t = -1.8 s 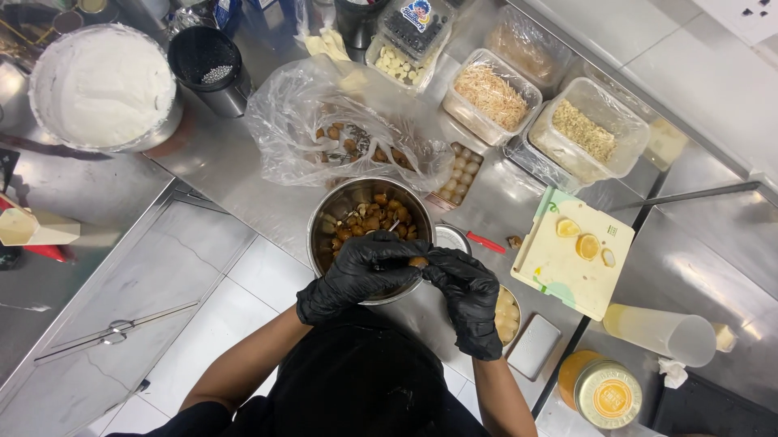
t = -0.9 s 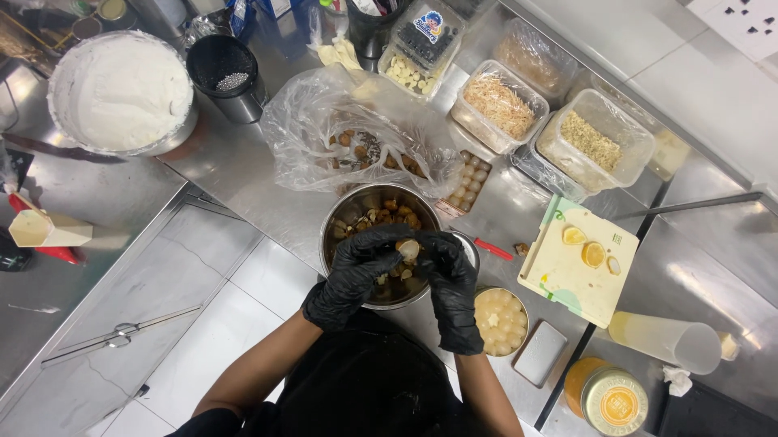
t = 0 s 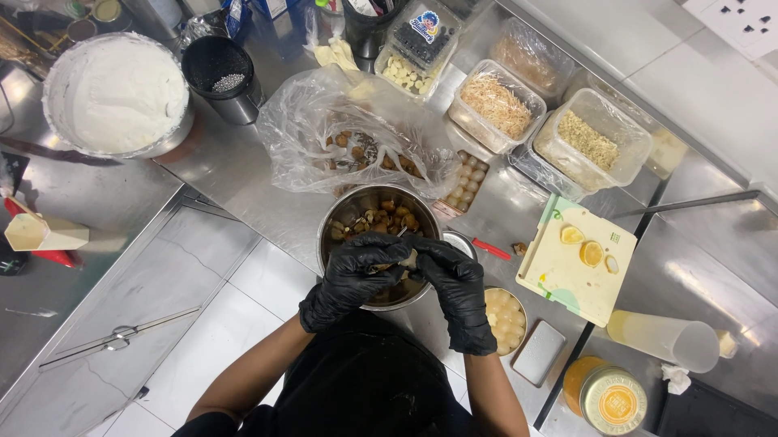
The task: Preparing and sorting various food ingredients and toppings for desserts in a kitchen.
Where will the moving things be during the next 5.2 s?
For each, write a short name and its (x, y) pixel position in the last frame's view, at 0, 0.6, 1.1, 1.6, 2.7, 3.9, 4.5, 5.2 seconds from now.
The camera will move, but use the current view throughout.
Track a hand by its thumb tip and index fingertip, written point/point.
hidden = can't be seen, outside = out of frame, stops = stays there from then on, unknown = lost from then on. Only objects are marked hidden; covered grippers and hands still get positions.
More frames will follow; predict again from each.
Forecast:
longan fruit: (410, 259) (413, 267) (408, 265) (406, 241) (520, 306) hidden hidden hidden
longan fruit: (519, 249) (519, 249) (519, 249) (519, 249) (519, 249) (519, 249) (473, 221) (425, 258)
left hand: (400, 277)/(405, 251) (399, 282)/(401, 264) (387, 258)/(400, 252) (391, 256)/(389, 244) (383, 244)/(381, 207) (399, 250)/(401, 213) (417, 266)/(419, 234) (415, 276)/(422, 250)
right hand: (420, 261)/(418, 241) (428, 256)/(423, 253) (426, 254)/(421, 248) (413, 256)/(424, 227) (521, 314)/(534, 288) (508, 298)/(518, 282) (478, 230)/(480, 215) (438, 258)/(440, 243)

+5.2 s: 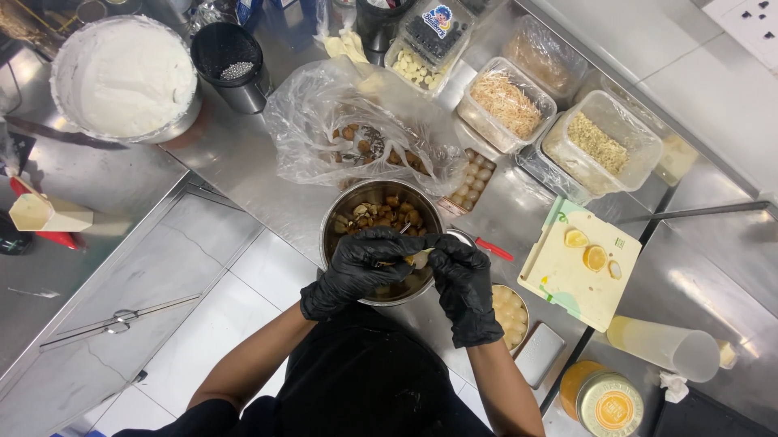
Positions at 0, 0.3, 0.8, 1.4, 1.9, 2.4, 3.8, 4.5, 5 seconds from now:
longan fruit: (419, 257) (410, 245) (399, 243) (470, 268) hidden hidden hidden hidden hidden
steel bowl of longan peels: (382, 242) (382, 242) (382, 242) (382, 242) (382, 242) (382, 242) (382, 242) (376, 237) (358, 240)
left hand: (408, 277)/(415, 250) (401, 253)/(404, 229) (394, 248)/(401, 229) (437, 274)/(445, 246) (430, 262)/(439, 233) (429, 263)/(436, 234) (377, 237)/(380, 207) (334, 228)/(323, 199) (315, 233)/(315, 230)
right hand: (433, 258)/(435, 243) (438, 245)/(440, 233) (419, 254)/(427, 245) (476, 280)/(477, 259) (496, 330)/(496, 313) (494, 321)/(495, 317) (508, 254)/(520, 251) (394, 242)/(394, 226) (386, 213)/(387, 194)

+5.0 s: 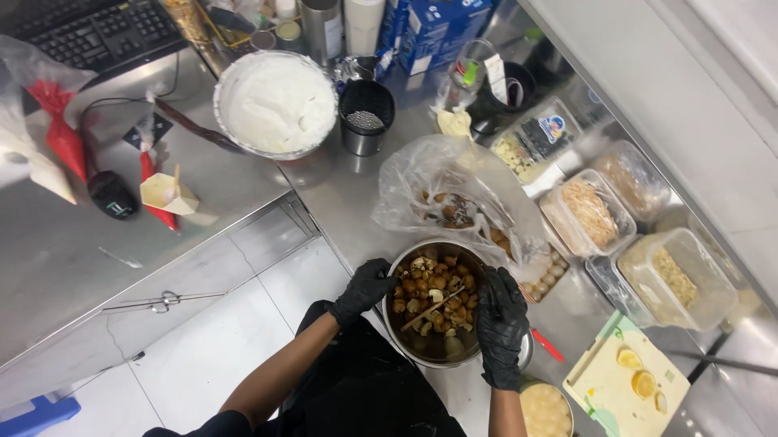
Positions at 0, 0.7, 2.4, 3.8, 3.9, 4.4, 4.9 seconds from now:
steel bowl of longan peels: (439, 302) (443, 262) hidden (447, 203) stops
black cup with white-smeared rim: hidden outside outside outside outside (582, 416) (672, 403)
green spatula: hidden hidden outside outside outside (590, 429) (673, 436)
left hand: (395, 280)/(393, 277) (363, 271)/(357, 261) outside (412, 384)/outside (438, 369)/(460, 426) (517, 325)/(537, 358) (563, 319)/(591, 339)
right hand: (484, 290)/(492, 273) (424, 239)/(421, 225) (209, 274)/(212, 266) outside outside outside/(600, 424) outside

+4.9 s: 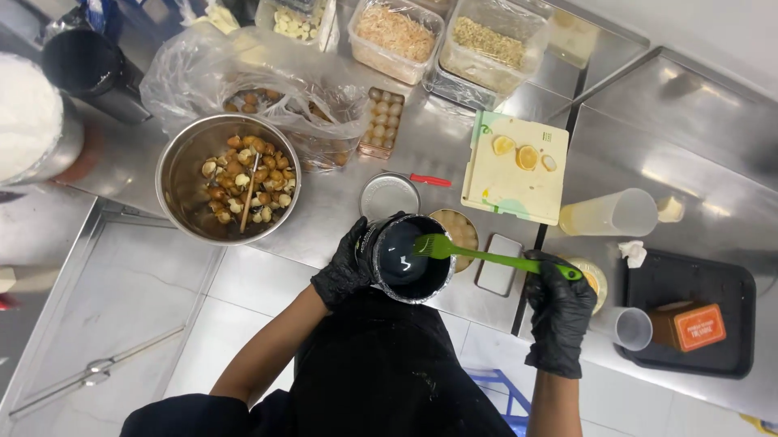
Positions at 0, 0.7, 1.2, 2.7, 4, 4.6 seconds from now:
black cup with white-smeared rim: (411, 257) (375, 252) (386, 255) (400, 246) (394, 247) (392, 245)
green spatula: (492, 257) (522, 248) (522, 249) (507, 258) (543, 232) (518, 229)
left hand: (366, 217)/(403, 216) (330, 228)/(365, 218) (338, 231)/(369, 224) (352, 222)/(392, 213) (344, 224)/(374, 218) (345, 227)/(376, 219)
right hand: (543, 264)/(537, 257) (550, 253)/(549, 246) (551, 253)/(551, 247) (529, 266)/(526, 252) (586, 236)/(582, 231) (577, 231)/(567, 225)

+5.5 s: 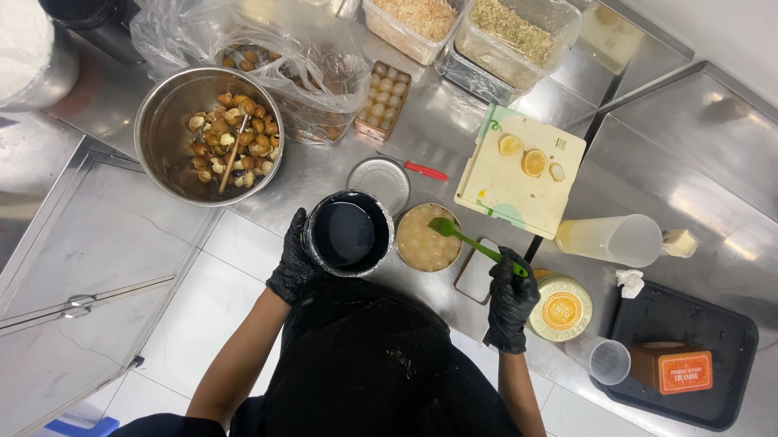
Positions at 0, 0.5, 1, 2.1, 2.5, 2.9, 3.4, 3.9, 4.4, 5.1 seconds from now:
black cup with white-smeared rim: (349, 233) (358, 239) (376, 242) (302, 226) (314, 125) (297, 66) (325, 95) (316, 123) (306, 156) (307, 185)
green spatula: (477, 245) (502, 271) (472, 250) (490, 219) (459, 212) (447, 202) (386, 109) (396, 102) (411, 116) (425, 127)
left hand: (299, 207)/(338, 203) (307, 207)/(344, 205) (331, 207)/(365, 207) (256, 209)/(297, 193) (315, 157)/(314, 107) (260, 82)/(304, 70) (264, 96)/(309, 85) (266, 126)/(313, 112) (275, 159)/(300, 137) (270, 162)/(308, 154)
right hand: (505, 261)/(506, 251) (548, 285)/(540, 278) (527, 261)/(524, 254) (544, 227)/(532, 222) (509, 229)/(496, 223) (491, 229)/(484, 222) (441, 113)/(433, 107) (447, 90)/(436, 91) (436, 112)/(435, 110) (453, 121)/(449, 124)

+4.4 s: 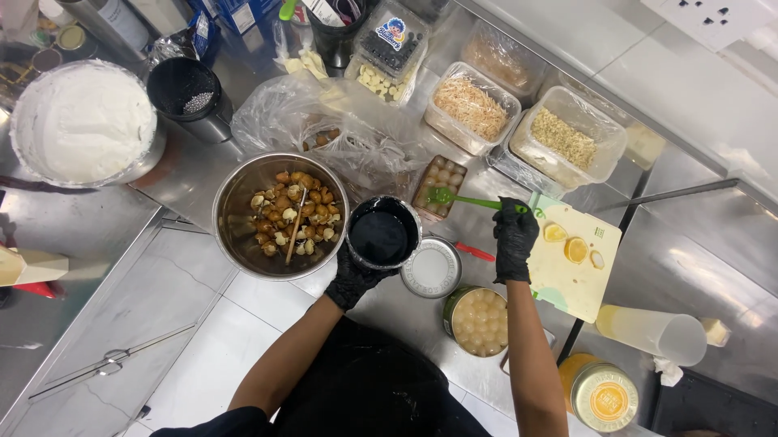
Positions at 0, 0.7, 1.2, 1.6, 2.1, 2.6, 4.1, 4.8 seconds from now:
black cup with white-smeared rim: (383, 233) (383, 261) (385, 266) (387, 264) (399, 258) (403, 248) (381, 268) (361, 314)
green spatula: (481, 203) (497, 215) (497, 190) (458, 229) (439, 261) (489, 199) (485, 203) (386, 318)
left hand: (357, 235)/(376, 213) (352, 237)/(386, 232) (347, 242)/(387, 238) (350, 242)/(388, 237) (356, 238)/(391, 239) (358, 230)/(393, 231) (344, 250)/(378, 249) (335, 277)/(373, 282)
right hand: (508, 202)/(505, 199) (526, 213)/(520, 214) (512, 201)/(514, 191) (477, 247)/(474, 229) (462, 268)/(460, 252) (535, 218)/(523, 213) (512, 204)/(506, 206) (448, 311)/(420, 310)

